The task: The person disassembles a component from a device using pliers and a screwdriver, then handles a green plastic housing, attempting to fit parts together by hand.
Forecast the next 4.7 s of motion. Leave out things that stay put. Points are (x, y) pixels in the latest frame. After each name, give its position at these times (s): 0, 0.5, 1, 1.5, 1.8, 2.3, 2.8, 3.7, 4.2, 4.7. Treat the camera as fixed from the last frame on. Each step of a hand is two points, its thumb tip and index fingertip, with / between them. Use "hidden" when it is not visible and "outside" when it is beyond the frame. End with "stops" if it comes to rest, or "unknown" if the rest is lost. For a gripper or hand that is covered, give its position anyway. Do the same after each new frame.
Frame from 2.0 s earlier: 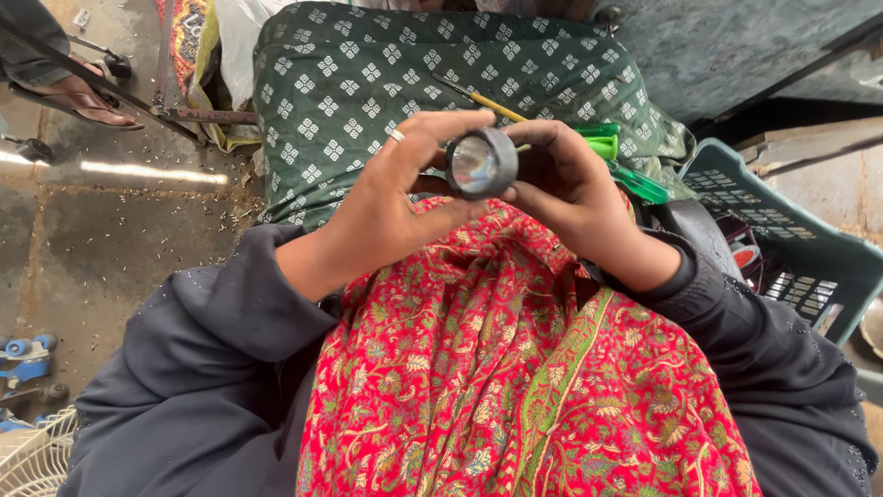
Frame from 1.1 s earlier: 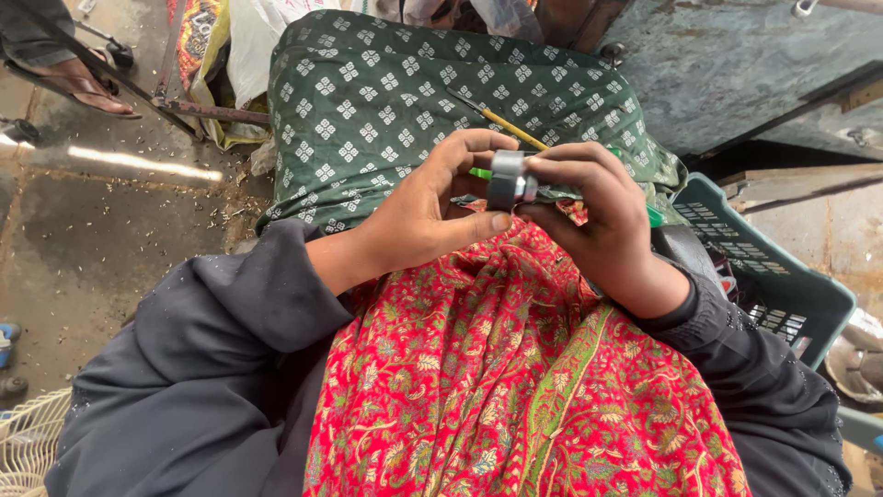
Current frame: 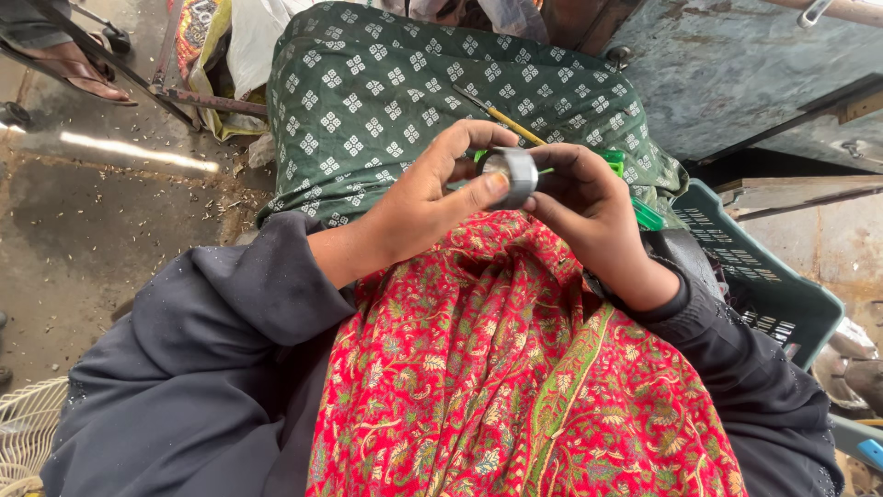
black flashlight head ring: (510, 178) (487, 194) (485, 196) (494, 187) (496, 191) (495, 187) (501, 195) (493, 180) (461, 170) (431, 161)
silver flashlight reflector: (495, 174) (501, 206) (496, 205) (511, 198) (516, 203) (504, 200) (493, 197) hidden hidden (444, 146)
left hand: (503, 180)/(515, 136) (490, 173)/(518, 173) (480, 175)/(512, 175) (507, 199)/(519, 172) (513, 208)/(515, 173) (509, 195)/(513, 170) (524, 236)/(508, 158) (499, 197)/(505, 163) (488, 174)/(500, 183) (420, 129)/(433, 132)
right hand: (528, 201)/(531, 154) (507, 230)/(509, 182) (501, 245)/(536, 183) (505, 234)/(528, 186) (504, 231)/(520, 185) (503, 228)/(517, 185) (529, 209)/(524, 165) (511, 224)/(514, 173) (496, 231)/(495, 194) outside

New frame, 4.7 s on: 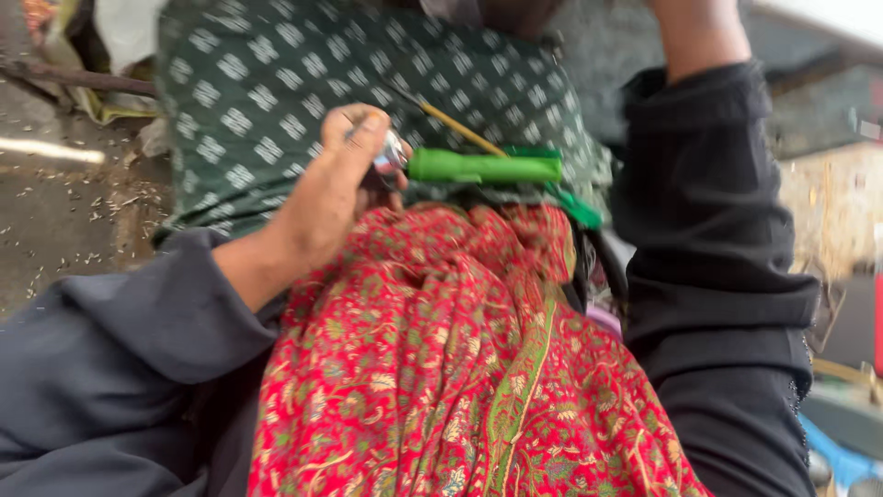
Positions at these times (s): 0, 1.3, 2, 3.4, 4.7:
black flashlight head ring: (381, 166) (349, 134) (321, 152) (302, 164) (278, 147)
silver flashlight reflector: (395, 150) (360, 118) (338, 140) (311, 152) (295, 136)
brown-handled needle-nose pliers: hidden (464, 151) (378, 216) (373, 220) (346, 233)
left hand: (369, 131)/(383, 135) (310, 83)/(346, 91) (279, 105)/(315, 111) (269, 123)/(300, 120) (308, 139)/(281, 117)
right hand: (661, 14)/outside (493, 143)/(488, 86) (397, 223)/(386, 155) (381, 255)/(358, 204) (357, 303)/(364, 186)

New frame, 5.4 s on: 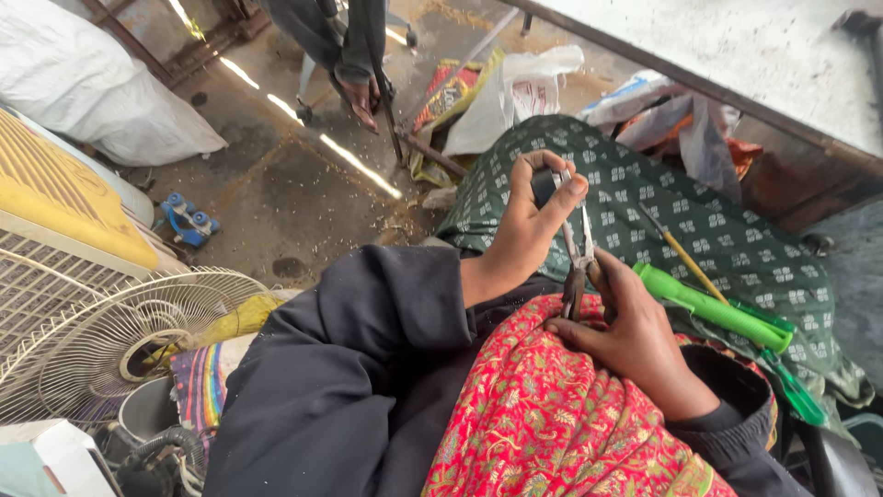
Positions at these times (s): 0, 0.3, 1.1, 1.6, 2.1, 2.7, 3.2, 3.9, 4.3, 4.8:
black flashlight head ring: (546, 186) (544, 184) (544, 184) (559, 211) (568, 215) (539, 218) (543, 216) (533, 211) (548, 199) (617, 164)
silver flashlight reflector: (563, 181) (562, 176) (561, 176) (576, 206) (586, 212) (552, 207) (556, 206) (543, 201) (557, 186) (626, 142)
brown-handled needle-nose pliers: (578, 271) (580, 272) (586, 274) (584, 277) (595, 262) (627, 288) stops
green-handled screwdriver: (748, 308) (748, 308) (748, 308) (748, 308) (748, 308) (748, 308) hidden hidden (760, 256) (687, 255)
left hand: (573, 188)/(558, 167) (570, 185)/(558, 165) (570, 186)/(563, 166) (589, 219)/(575, 194) (595, 223)/(588, 203) (540, 181)/(543, 191) (550, 181)/(554, 191) (537, 177)/(540, 182) (538, 153)/(553, 173) (590, 102)/(641, 125)
right hand: (553, 331)/(598, 246) (553, 328)/(597, 250) (560, 323)/(604, 261) (544, 327)/(599, 249) (568, 299)/(591, 249) (605, 265)/(631, 250) (731, 271)/(733, 267) (721, 289)/(710, 273) (748, 272)/(756, 248) (672, 274)/(684, 215)

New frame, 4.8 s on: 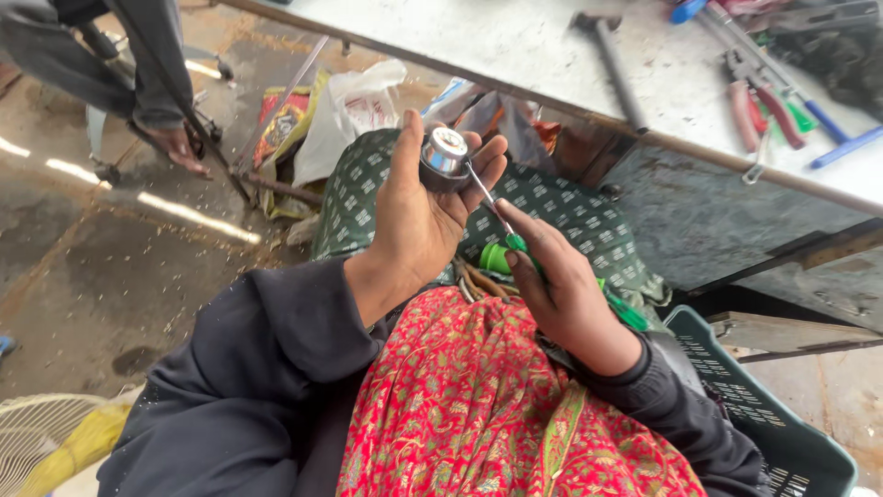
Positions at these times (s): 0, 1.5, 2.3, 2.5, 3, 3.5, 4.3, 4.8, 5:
black flashlight head ring: (444, 168) (508, 168) (492, 246) (488, 247) (481, 247) (483, 244) (492, 228) (556, 200) (591, 163)
silver flashlight reflector: (446, 148) (502, 143) (502, 243) (501, 247) (546, 227) (519, 239) stops
green-handled screwdriver: (512, 237) (554, 230) (538, 246) (533, 253) (576, 227) (517, 252) (531, 242) (619, 205) (646, 180)
left hand: (404, 117)/(455, 130) (478, 131)/(502, 124) (505, 215)/(528, 218) (500, 216)/(521, 217) (486, 215)/(520, 231) (489, 221)/(489, 219) (499, 238)/(504, 216) (544, 216)/(549, 193) (585, 182)/(594, 130)
right hand: (510, 255)/(504, 203) (547, 236)/(547, 188) (509, 258)/(520, 224) (515, 261)/(521, 223) (566, 233)/(561, 215) (503, 254)/(500, 240) (515, 251)/(515, 230) (580, 226)/(590, 198) (607, 198)/(615, 166)

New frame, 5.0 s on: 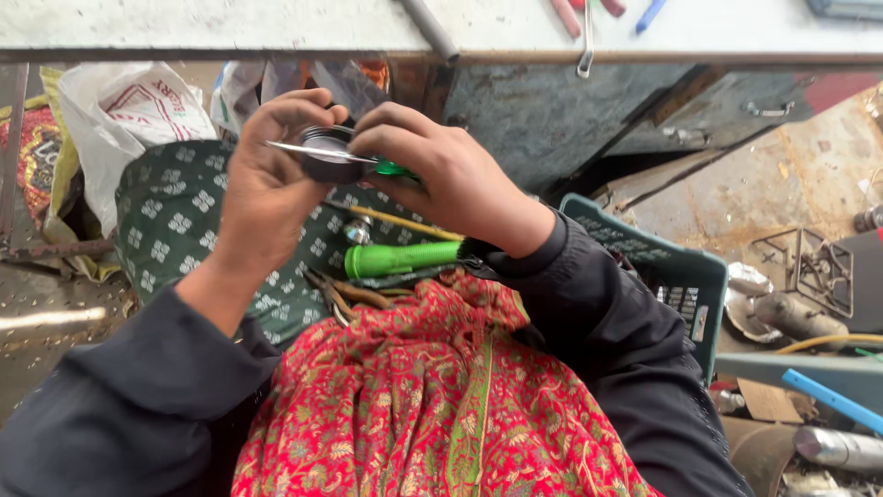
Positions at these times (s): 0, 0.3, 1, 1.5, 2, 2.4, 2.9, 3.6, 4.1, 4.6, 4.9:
black flashlight head ring: (333, 153) outside hidden hidden hidden hidden hidden hidden hidden hidden hidden
silver flashlight reflector: (357, 229) (357, 229) (342, 221) (329, 227) (357, 252) (347, 274) (354, 285) (338, 282) (347, 262) stops
green-handled screwdriver: (382, 166) (445, 27) (415, 147) (395, 225) (356, 291) (352, 317) (352, 316) (344, 311) (354, 281) (369, 279) (363, 283)
left hand: (346, 170)/(321, 111) (362, 117)/(345, 57) (310, 262)/(309, 213) (307, 235)/(304, 211) (319, 288)/(331, 265) (336, 318)/(338, 282) (357, 318)/(341, 258) (351, 334)/(336, 263) (348, 334)/(323, 270) (320, 315)/(316, 285) (320, 324)/(313, 284)
right hand: (367, 188)/(352, 154) (435, 54)/(429, 12) unknown

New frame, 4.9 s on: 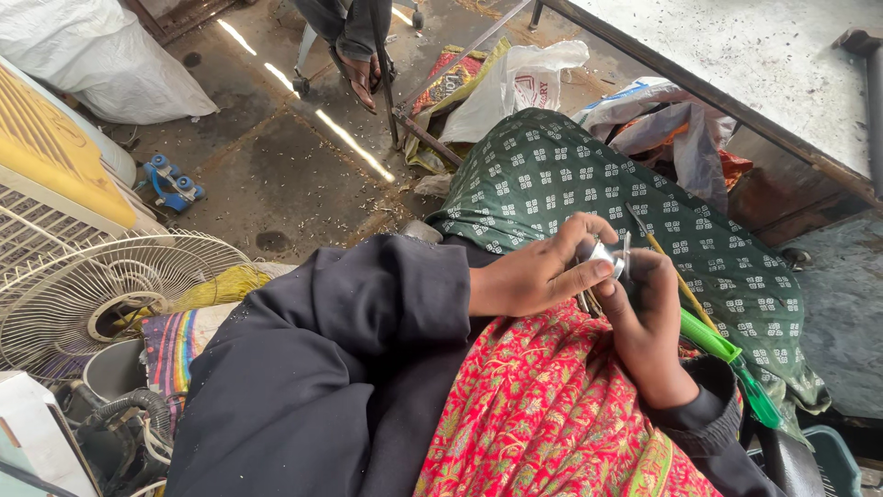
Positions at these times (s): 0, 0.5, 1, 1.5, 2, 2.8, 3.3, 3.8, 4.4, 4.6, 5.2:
silver flashlight reflector: (603, 261) (593, 257) (563, 257) (552, 245) (558, 230) (570, 222) (540, 172) (534, 213) stops
green-handled screwdriver: (626, 279) (624, 286) (617, 285) (598, 265) (606, 282) (604, 274) (605, 308) (585, 310) stops
left hand: (602, 268)/(606, 242) (603, 273)/(606, 243) (575, 231)/(584, 240) (571, 202)/(590, 245) (564, 183)/(579, 233) (579, 248)/(591, 210) (534, 169)/(572, 145) (542, 166)/(549, 187) (548, 176)/(555, 190) stops
right hand: (607, 281)/(622, 262) (594, 290)/(614, 267) (621, 293)/(611, 271) (606, 281)/(600, 254) (596, 285)/(601, 254) (606, 295)/(611, 259) (600, 331)/(594, 274) (591, 323)/(567, 281) (598, 315)/(562, 282) stops

